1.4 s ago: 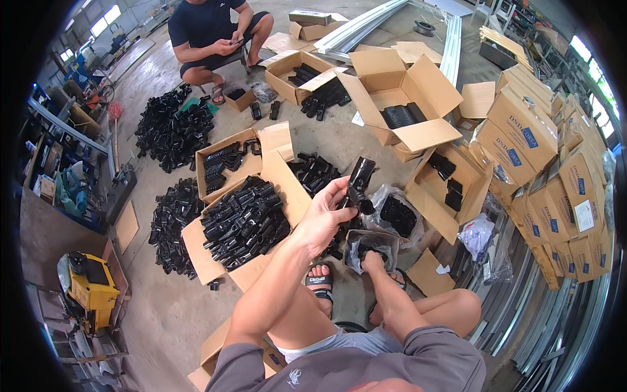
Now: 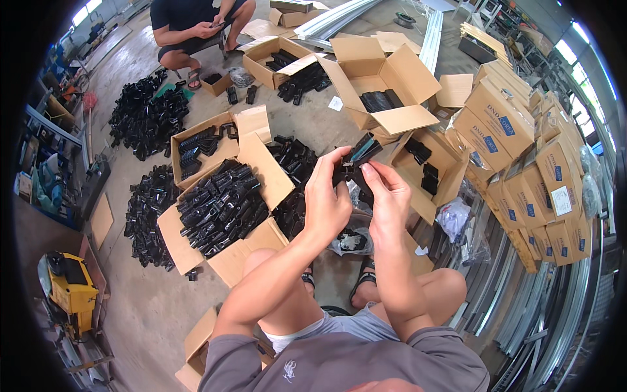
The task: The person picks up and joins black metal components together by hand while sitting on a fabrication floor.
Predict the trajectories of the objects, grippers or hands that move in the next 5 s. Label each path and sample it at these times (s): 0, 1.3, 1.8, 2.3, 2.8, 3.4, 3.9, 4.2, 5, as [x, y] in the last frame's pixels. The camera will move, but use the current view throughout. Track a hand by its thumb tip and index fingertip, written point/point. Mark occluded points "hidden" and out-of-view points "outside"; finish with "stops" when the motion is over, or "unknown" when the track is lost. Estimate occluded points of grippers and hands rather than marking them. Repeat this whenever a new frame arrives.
black metal T-shaped pipe joint: [358, 160] [357, 165] [360, 165] [359, 164] [359, 163] [360, 163] [371, 176] [379, 190] [380, 189]
left hand: [338, 183]/[346, 150] [344, 189]/[349, 158] [348, 189]/[352, 157] [344, 187]/[349, 156] [344, 188]/[349, 156] [345, 188]/[350, 156] [352, 193]/[366, 164] [365, 218]/[365, 192] [369, 224]/[369, 204]
right hand: [367, 167]/[367, 161] [370, 170]/[371, 165] [373, 172]/[375, 165] [375, 166]/[372, 169] [373, 166]/[372, 166] [374, 168]/[377, 167] [385, 153]/[381, 153] [395, 155]/[391, 159] [379, 198]/[375, 194]

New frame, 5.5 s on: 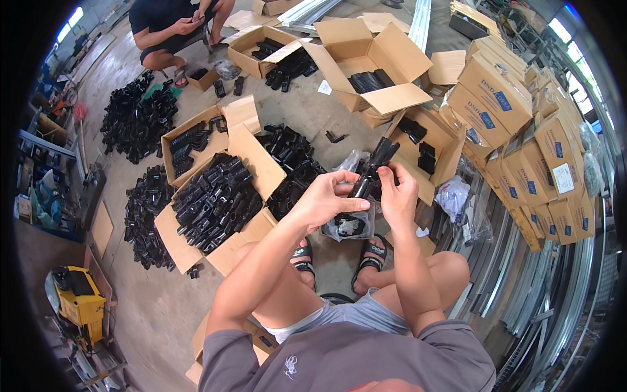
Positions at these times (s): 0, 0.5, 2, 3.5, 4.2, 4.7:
black metal T-shaped pipe joint: [373, 169] [361, 161] [344, 147] [361, 148] [390, 152] [391, 153]
left hand: [369, 206]/[365, 187] [352, 189]/[348, 170] [326, 166]/[323, 144] [346, 164]/[340, 148] [374, 174]/[368, 163] [376, 176]/[369, 160]
right hand: [378, 165]/[383, 168] [397, 152]/[373, 158] [384, 160]/[385, 157] [371, 156]/[364, 159] [403, 167]/[389, 165] [403, 170]/[388, 165]

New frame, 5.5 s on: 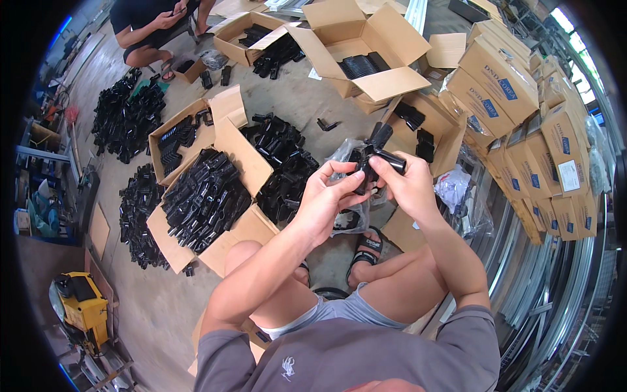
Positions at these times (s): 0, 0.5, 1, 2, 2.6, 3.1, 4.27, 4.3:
black metal T-shaped pipe joint: [372, 154] [335, 117] [317, 122] [311, 111] [316, 114] [322, 115] stops
left hand: [359, 173]/[357, 168] [323, 143]/[337, 136] [310, 149]/[321, 143] [311, 142]/[309, 133] [317, 145]/[311, 135] [323, 147]/[313, 135] stops
right hand: [374, 159]/[377, 171] [352, 215]/[355, 211] unknown

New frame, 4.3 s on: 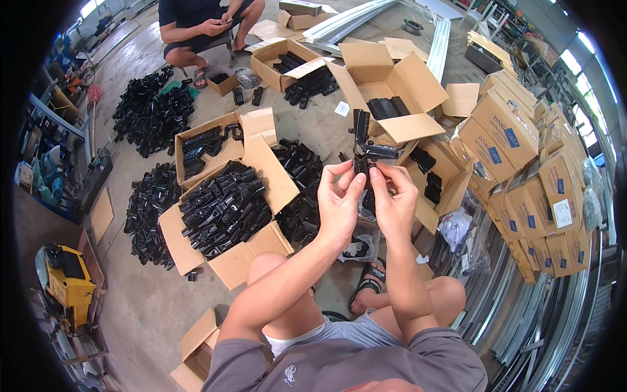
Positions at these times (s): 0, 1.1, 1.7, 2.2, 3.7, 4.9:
left hand: [362, 175]/[353, 165] [366, 180]/[356, 168] [368, 178]/[357, 168] [370, 182]/[360, 171] [398, 228]/[399, 205] [202, 162]/[180, 158]
right hand: [374, 172]/[376, 165] [377, 174]/[379, 169] [376, 174]/[379, 171] [381, 172]/[379, 173] [326, 164]/[329, 162] [411, 241]/[411, 241]

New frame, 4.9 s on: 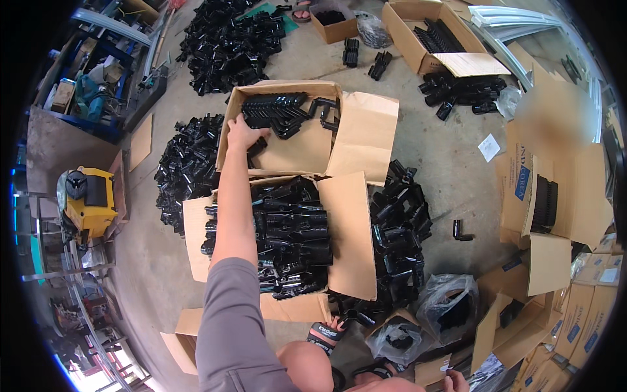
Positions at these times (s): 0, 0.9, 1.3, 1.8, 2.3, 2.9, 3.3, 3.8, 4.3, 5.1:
stack of nested black metal brackets: [257, 145] [286, 125] [446, 255] [440, 249] [433, 240] hidden hidden hidden hidden [458, 356]
black L-shaped metal bracket: hidden hidden hidden hidden hidden [474, 332] outside outside outside outside
black L-shaped metal bracket: hidden hidden hidden hidden hidden [479, 337] outside outside outside outside
left hand: [267, 132]/[239, 115] [287, 134]/[287, 107] [443, 247]/[464, 241] [439, 244]/[455, 238] [434, 233]/[441, 221] [474, 339]/[489, 324] outside outside outside outside
right hand: [446, 377]/[448, 371] [453, 375]/[455, 368] [448, 384]/[457, 370] outside outside outside outside outside outside outside/[500, 370]

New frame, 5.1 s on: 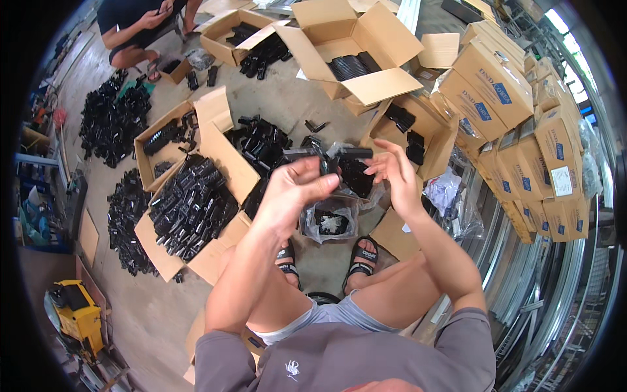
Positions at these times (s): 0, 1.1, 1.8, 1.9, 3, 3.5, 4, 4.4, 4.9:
black L-shaped metal bracket: [312, 157] [325, 132] [333, 149] [338, 149] [342, 167] [344, 153] stops
black L-shaped metal bracket: [348, 157] [350, 141] [365, 148] [369, 150] [358, 172] [365, 176] [377, 173] stops
left hand: [337, 180]/[333, 164] [343, 160]/[329, 143] [348, 170]/[346, 154] [353, 170]/[351, 155] [349, 190]/[340, 168] [355, 185]/[344, 161] [358, 184]/[349, 154] stops
right hand: [387, 156]/[377, 141] [354, 162]/[354, 158] [381, 169]/[379, 162] [383, 169]/[383, 162] [366, 192]/[361, 177] [373, 172]/[371, 154] [386, 175]/[378, 160] stops

